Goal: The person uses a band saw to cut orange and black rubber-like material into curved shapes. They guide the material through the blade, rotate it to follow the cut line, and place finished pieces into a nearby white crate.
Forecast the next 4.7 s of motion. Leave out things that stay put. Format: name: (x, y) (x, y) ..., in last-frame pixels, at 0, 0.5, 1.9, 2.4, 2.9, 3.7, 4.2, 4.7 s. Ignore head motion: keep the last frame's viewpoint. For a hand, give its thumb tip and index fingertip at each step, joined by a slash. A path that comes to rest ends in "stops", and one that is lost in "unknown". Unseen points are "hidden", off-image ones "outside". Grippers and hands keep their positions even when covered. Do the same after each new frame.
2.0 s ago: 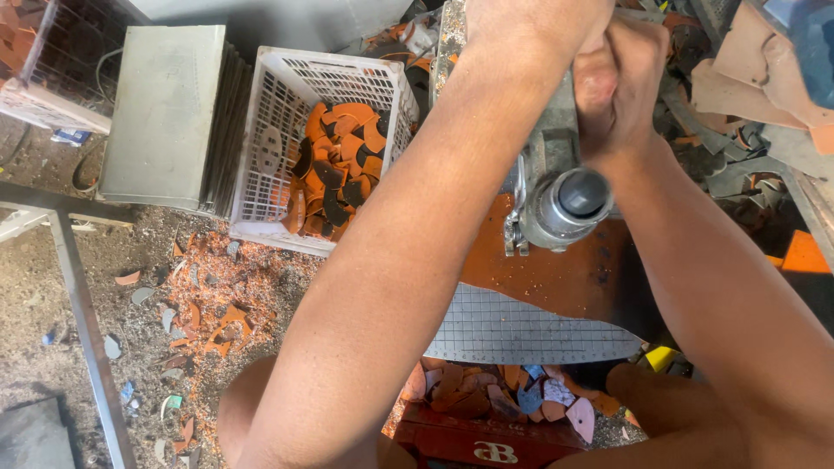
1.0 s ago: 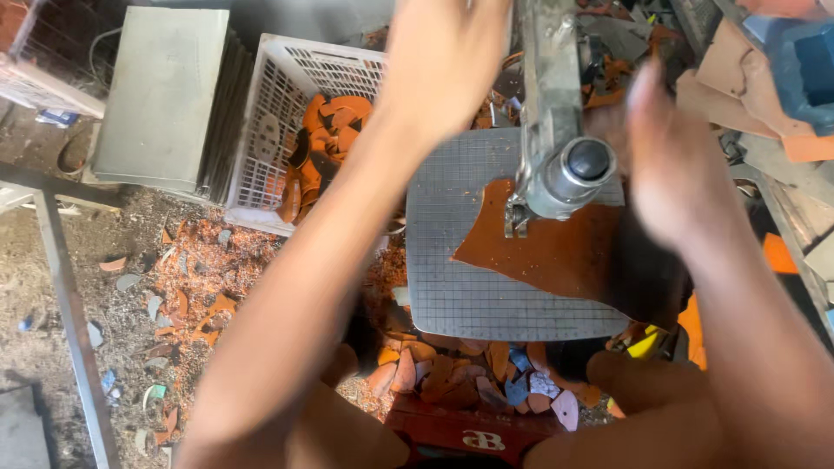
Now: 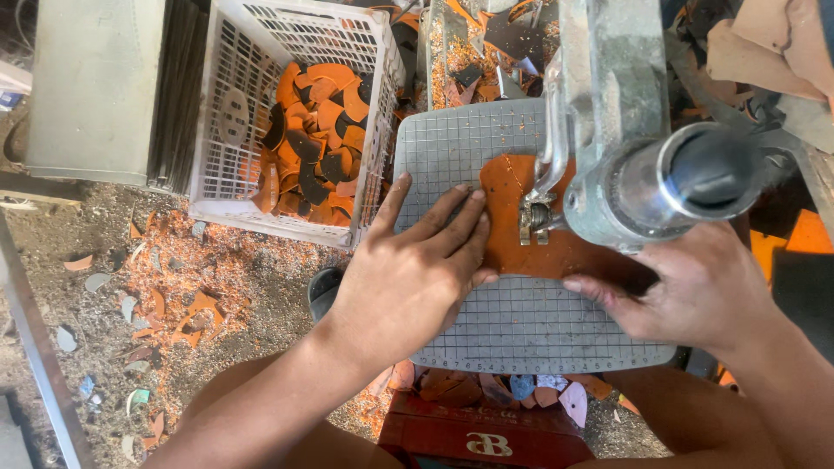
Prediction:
orange and black rubber sheet: (593, 232) (574, 207) (504, 135) (488, 140) (451, 152) (437, 149) (429, 143) (428, 136)
left hand: (492, 271)/(481, 226) (496, 268)/(475, 220) (471, 252)/(454, 229) (504, 264)/(486, 215) (510, 265)/(473, 222) (508, 268)/(481, 223) (510, 260)/(483, 218) (506, 250)/(482, 211)
right hand: (582, 295)/(600, 246) (595, 264)/(604, 220) (588, 190)/(582, 164) (577, 181)/(574, 154) (555, 294)/(565, 243) (557, 267)/(553, 213) (557, 257)/(544, 225) (562, 241)/(522, 186)

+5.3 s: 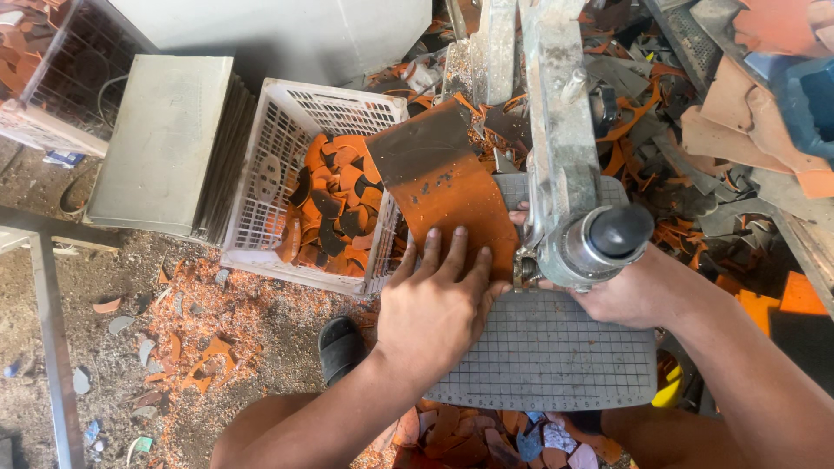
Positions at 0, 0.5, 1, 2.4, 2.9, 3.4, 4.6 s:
orange and black rubber sheet: (440, 189) (489, 150) (636, 272) (602, 292) (599, 289) (609, 328) (534, 362)
left hand: (505, 282)/(483, 251) (483, 260)/(470, 225) (518, 395)/(508, 343) (484, 293)/(492, 279) (474, 256)/(495, 258) (499, 249)/(507, 243) (503, 340)/(482, 297)
right hand: (552, 278)/(520, 237) (560, 247)/(546, 216) (572, 380)/(568, 333) (574, 321)/(587, 254) (559, 315)/(580, 256) (536, 320)/(581, 265) (567, 406)/(608, 333)

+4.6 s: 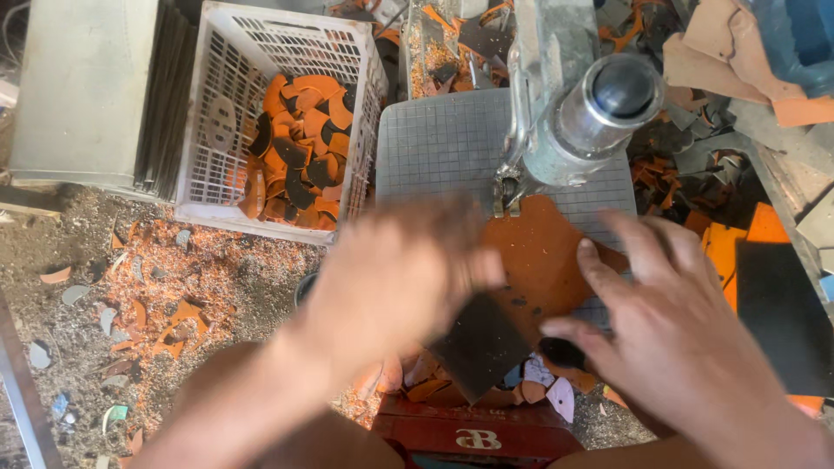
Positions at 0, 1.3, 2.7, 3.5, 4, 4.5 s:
orange and black rubber sheet: (519, 287) (491, 287) (483, 232) (470, 196) (475, 175) (476, 154)
left hand: (486, 261)/(462, 219) (503, 356)/(475, 276) (476, 306)/(468, 215) (460, 268)/(455, 178) (446, 241)/(446, 159) (442, 209)/(443, 148)
right hand: (552, 331)/(595, 255) (593, 308)/(564, 265) (543, 274)/(546, 224) (526, 249)/(539, 209) (520, 241)/(540, 207) (535, 253)/(544, 207)

